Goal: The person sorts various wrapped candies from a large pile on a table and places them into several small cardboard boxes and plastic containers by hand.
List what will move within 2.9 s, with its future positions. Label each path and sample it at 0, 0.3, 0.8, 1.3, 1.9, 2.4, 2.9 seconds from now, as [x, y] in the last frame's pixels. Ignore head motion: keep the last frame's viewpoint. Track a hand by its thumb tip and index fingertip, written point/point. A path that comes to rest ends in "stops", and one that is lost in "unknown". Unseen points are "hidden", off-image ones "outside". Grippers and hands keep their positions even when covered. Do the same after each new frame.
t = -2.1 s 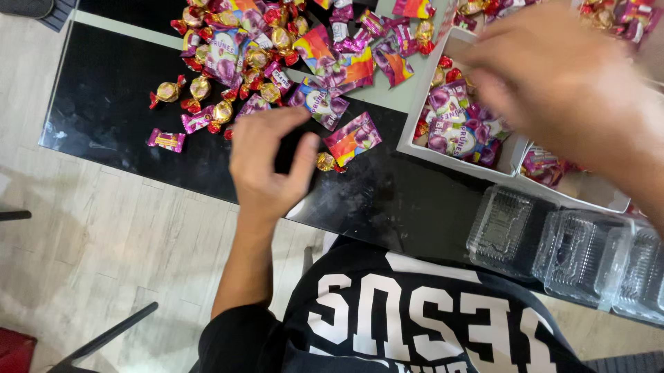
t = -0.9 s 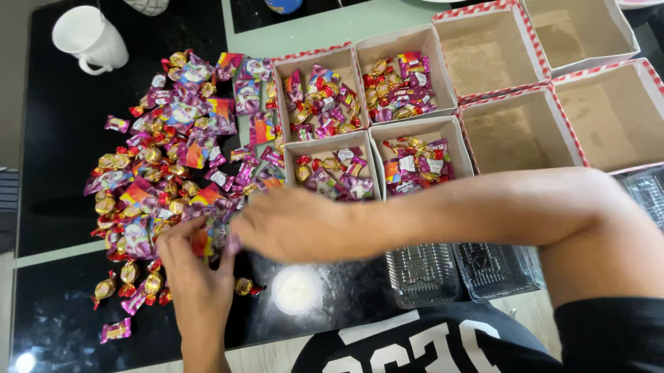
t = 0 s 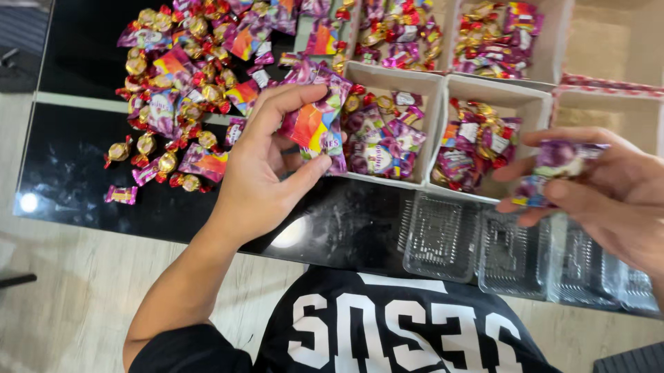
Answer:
bunch of colorful prune packets: [314, 116] [420, 137] outside [564, 160] hidden hidden hidden
bunch of purple prune packets: [555, 169] outside outside hidden hidden hidden hidden
orange and purple prune packet: [204, 163] [204, 163] [204, 163] [204, 163] [204, 163] [204, 163] [186, 167]
left hand: [327, 162]/[322, 94] [397, 185]/[422, 114] outside [502, 185]/[556, 161] [159, 181]/[133, 160] [207, 182]/[165, 151] [188, 172]/[170, 159]
right hand: [559, 185]/[537, 143] [651, 168]/[653, 156] outside [567, 231]/[585, 196] [447, 185]/[443, 165] [226, 142]/[194, 130] [281, 127]/[228, 112]

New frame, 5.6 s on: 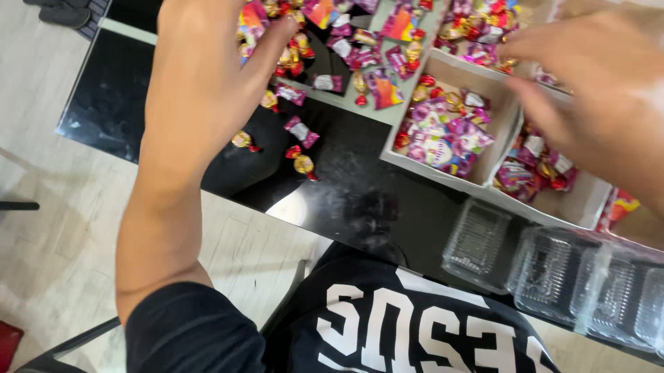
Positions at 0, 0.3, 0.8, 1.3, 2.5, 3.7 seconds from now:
handful of prune packets: hidden [223, 87] [234, 73] [243, 61] outside hidden
left hand: [266, 43]/[255, 15] [221, 122]/[205, 94] [256, 102]/[251, 64] [260, 80]/[237, 37] outside [369, 17]/[371, 1]
right hand: [524, 82]/[526, 47] [390, 111]/[394, 70] [401, 89]/[395, 64] [388, 4]/outside outside outside

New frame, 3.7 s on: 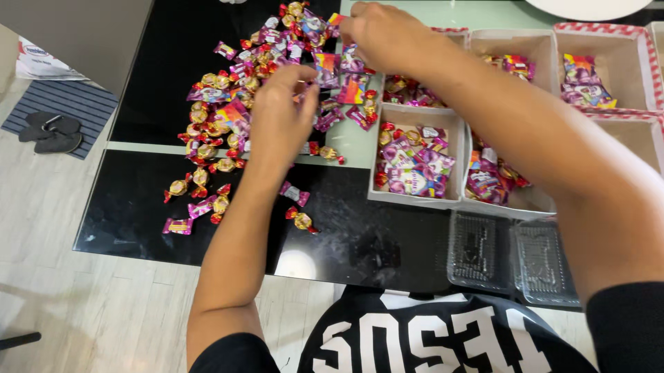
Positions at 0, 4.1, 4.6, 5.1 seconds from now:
pile of wrapped candies: [259, 104] [259, 104] [307, 118] [349, 135]
left hand: [315, 88]/[314, 77] [190, 66]/[195, 52] [249, 77]/[277, 73] [282, 109]/[336, 85]

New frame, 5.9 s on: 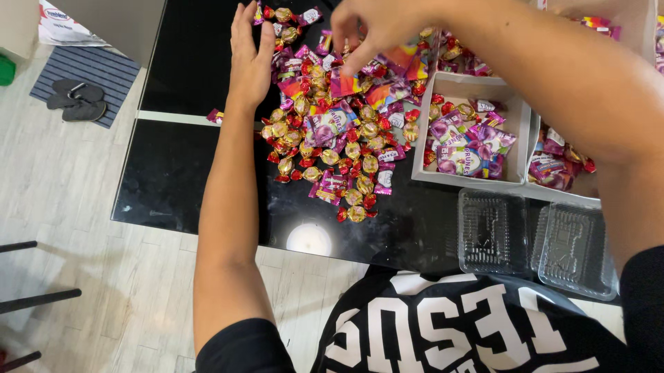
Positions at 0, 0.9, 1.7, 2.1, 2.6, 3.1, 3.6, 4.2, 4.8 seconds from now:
pile of wrapped candies: [337, 119] [377, 180] stops
white and purple prune packet: [330, 124] [330, 124] [330, 124] [330, 124] [368, 126] [375, 165] [433, 240] hidden hidden
orange and purple prune packet: hidden hidden hidden [368, 82] [560, 168] [556, 277] [524, 267] [535, 259] [535, 259]
orange and purple prune packet: hidden hidden hidden [323, 100] [342, 135] hidden hidden [472, 252] [594, 250]
left hand: [267, 27]/[252, 2] [313, 64]/[324, 44] [331, 148]/[339, 105] [317, 109]/[333, 83] [356, 145]/[364, 124] [368, 177]/[377, 176] [438, 260]/[438, 237] [466, 255]/[470, 246] [475, 282]/[500, 245]
right hand: [354, 80]/[349, 53] [371, 118]/[362, 75] [378, 98]/[364, 85] [379, 95]/[385, 80] [543, 189]/[538, 165] [564, 275]/[584, 269] [538, 273]/[543, 283] [566, 268]/[560, 268] [585, 259]/[637, 242]

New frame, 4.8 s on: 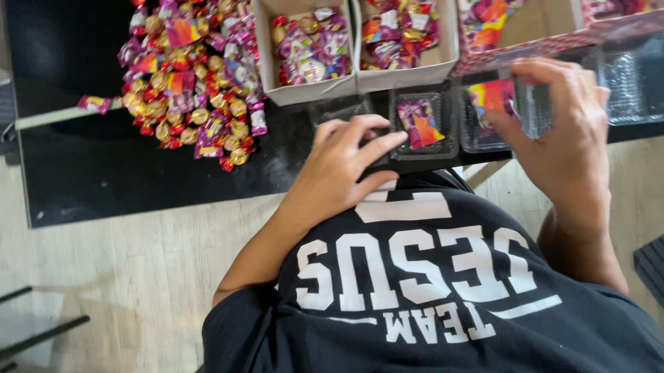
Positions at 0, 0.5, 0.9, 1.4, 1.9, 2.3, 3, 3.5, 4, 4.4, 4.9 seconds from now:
orange and purple prune packet: hidden hidden hidden [452, 35] [558, 105] [580, 113] stops
orange and purple prune packet: [182, 31] [182, 31] [182, 31] [182, 31] [182, 31] [182, 31] [341, 90] [470, 138] outside outside hidden
small purple candy: [257, 119] [263, 118] [266, 117] [269, 116] [266, 111] [284, 129] [286, 171] stops
left hand: [396, 178]/[402, 131] [286, 139]/[273, 115] [283, 136]/[267, 115] [279, 124]/[265, 108] [276, 120]/[246, 89] [298, 134]/[286, 125] [188, 29]/[185, 17] [431, 166]/[444, 133] [248, 115]/[241, 102] [127, 68]/[116, 51] [111, 75]/[106, 68]
right hand: [493, 120]/[523, 79] [409, 157]/[401, 126] [254, 99]/[240, 87] [471, 58]/[477, 53] [540, 125]/[565, 104] [418, 169]/[419, 155] [468, 144]/[474, 133] [504, 133]/[508, 117] outside [649, 44]/[641, 33] outside

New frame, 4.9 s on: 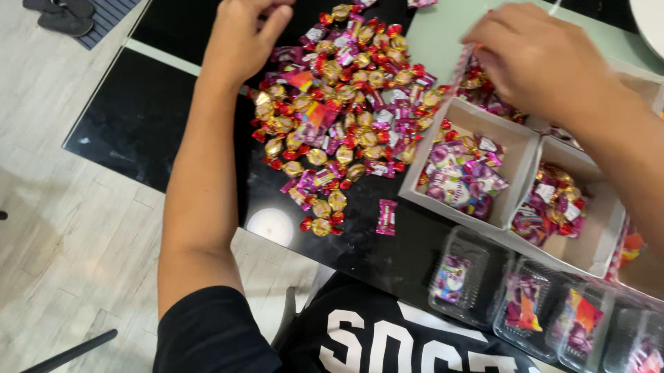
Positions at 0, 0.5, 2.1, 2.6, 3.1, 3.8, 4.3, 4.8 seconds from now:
handful of gold and red candies: hidden hidden hidden hidden hidden [281, 95] [278, 81] [278, 28]
handful of gold and red candies: hidden hidden hidden hidden hidden hidden [329, 59] [415, 59]
left hand: [288, 8]/outside [300, 46]/[304, 20] unknown
right hand: [486, 54]/[475, 44] [386, 89]/[366, 39] unknown

